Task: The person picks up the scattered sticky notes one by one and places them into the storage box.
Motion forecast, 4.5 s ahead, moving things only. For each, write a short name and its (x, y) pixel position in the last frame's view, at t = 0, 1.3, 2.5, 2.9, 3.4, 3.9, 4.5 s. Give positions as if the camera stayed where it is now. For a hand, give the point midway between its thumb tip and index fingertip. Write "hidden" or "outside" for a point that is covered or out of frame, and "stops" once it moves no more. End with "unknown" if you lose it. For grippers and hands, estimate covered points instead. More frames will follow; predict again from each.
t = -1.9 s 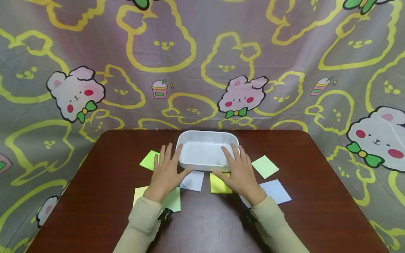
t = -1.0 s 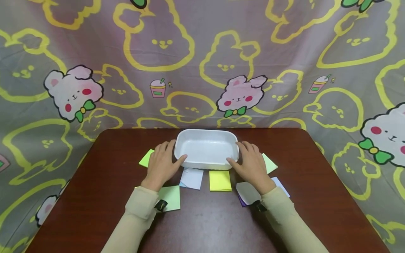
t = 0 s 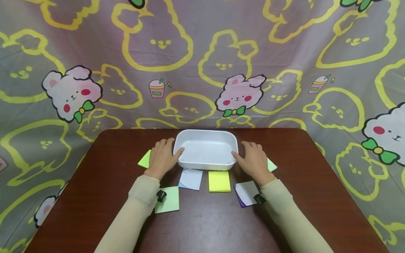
left hand: (178, 144) (175, 146) (173, 149) (173, 149) (172, 149) (172, 150) (174, 152)

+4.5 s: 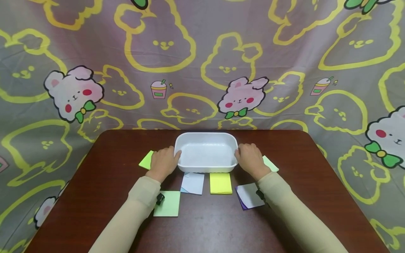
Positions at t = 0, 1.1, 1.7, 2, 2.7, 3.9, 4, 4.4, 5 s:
left hand: (175, 153) (176, 152) (186, 154) (192, 156) (201, 161) (216, 169) (217, 170) (222, 173) (229, 176)
right hand: (239, 152) (235, 155) (238, 159) (239, 161) (244, 162) (257, 163) (258, 163) (260, 164) (265, 165)

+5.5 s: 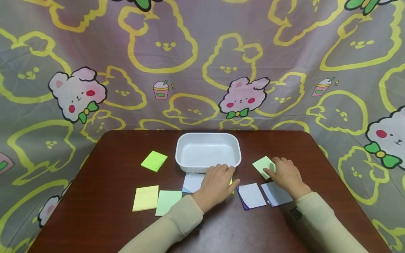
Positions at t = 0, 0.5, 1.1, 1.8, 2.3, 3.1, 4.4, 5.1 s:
left hand: (236, 177) (239, 179) (238, 178) (241, 181) (241, 181) (243, 181) (249, 175) (252, 172)

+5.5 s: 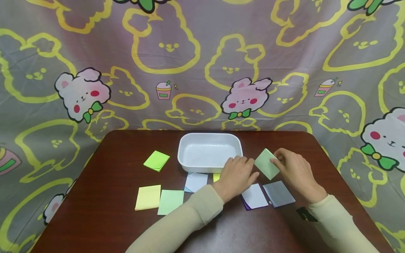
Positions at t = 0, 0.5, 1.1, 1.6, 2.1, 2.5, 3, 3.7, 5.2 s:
pale green sticky note pad: (267, 164) (268, 163) (265, 163) (261, 162) (257, 161) (255, 161) (253, 160) (249, 159) (238, 155)
left hand: (254, 170) (255, 169) (252, 167) (249, 167) (246, 165) (244, 164) (242, 163) (240, 160) (230, 157)
right hand: (274, 160) (275, 159) (270, 159) (267, 158) (263, 157) (261, 156) (258, 156) (254, 155) (243, 150)

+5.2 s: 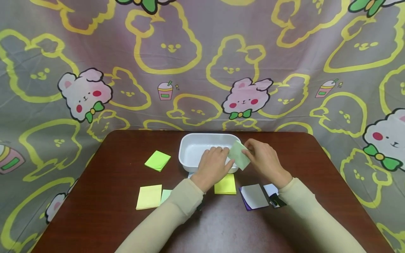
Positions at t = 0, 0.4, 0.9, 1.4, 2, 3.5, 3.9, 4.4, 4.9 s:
pale green sticky note pad: (239, 155) (235, 153) (230, 152) (226, 152) (224, 157) (220, 159) stops
left hand: (230, 157) (228, 156) (223, 154) (221, 154) (219, 156) (212, 157) stops
right hand: (244, 151) (239, 148) (232, 146) (227, 146) (223, 152) (223, 155) (219, 157) (219, 155) (218, 154)

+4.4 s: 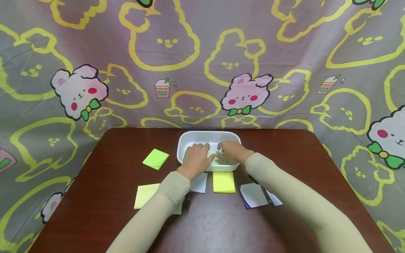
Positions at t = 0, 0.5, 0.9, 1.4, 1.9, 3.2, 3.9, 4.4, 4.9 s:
left hand: (210, 154) (210, 153) (209, 151) (204, 147) (198, 143) (185, 144) (175, 143) (167, 144) (160, 145)
right hand: (217, 152) (216, 151) (214, 150) (213, 150) (210, 152) (198, 157) (195, 159) (191, 162) (187, 164)

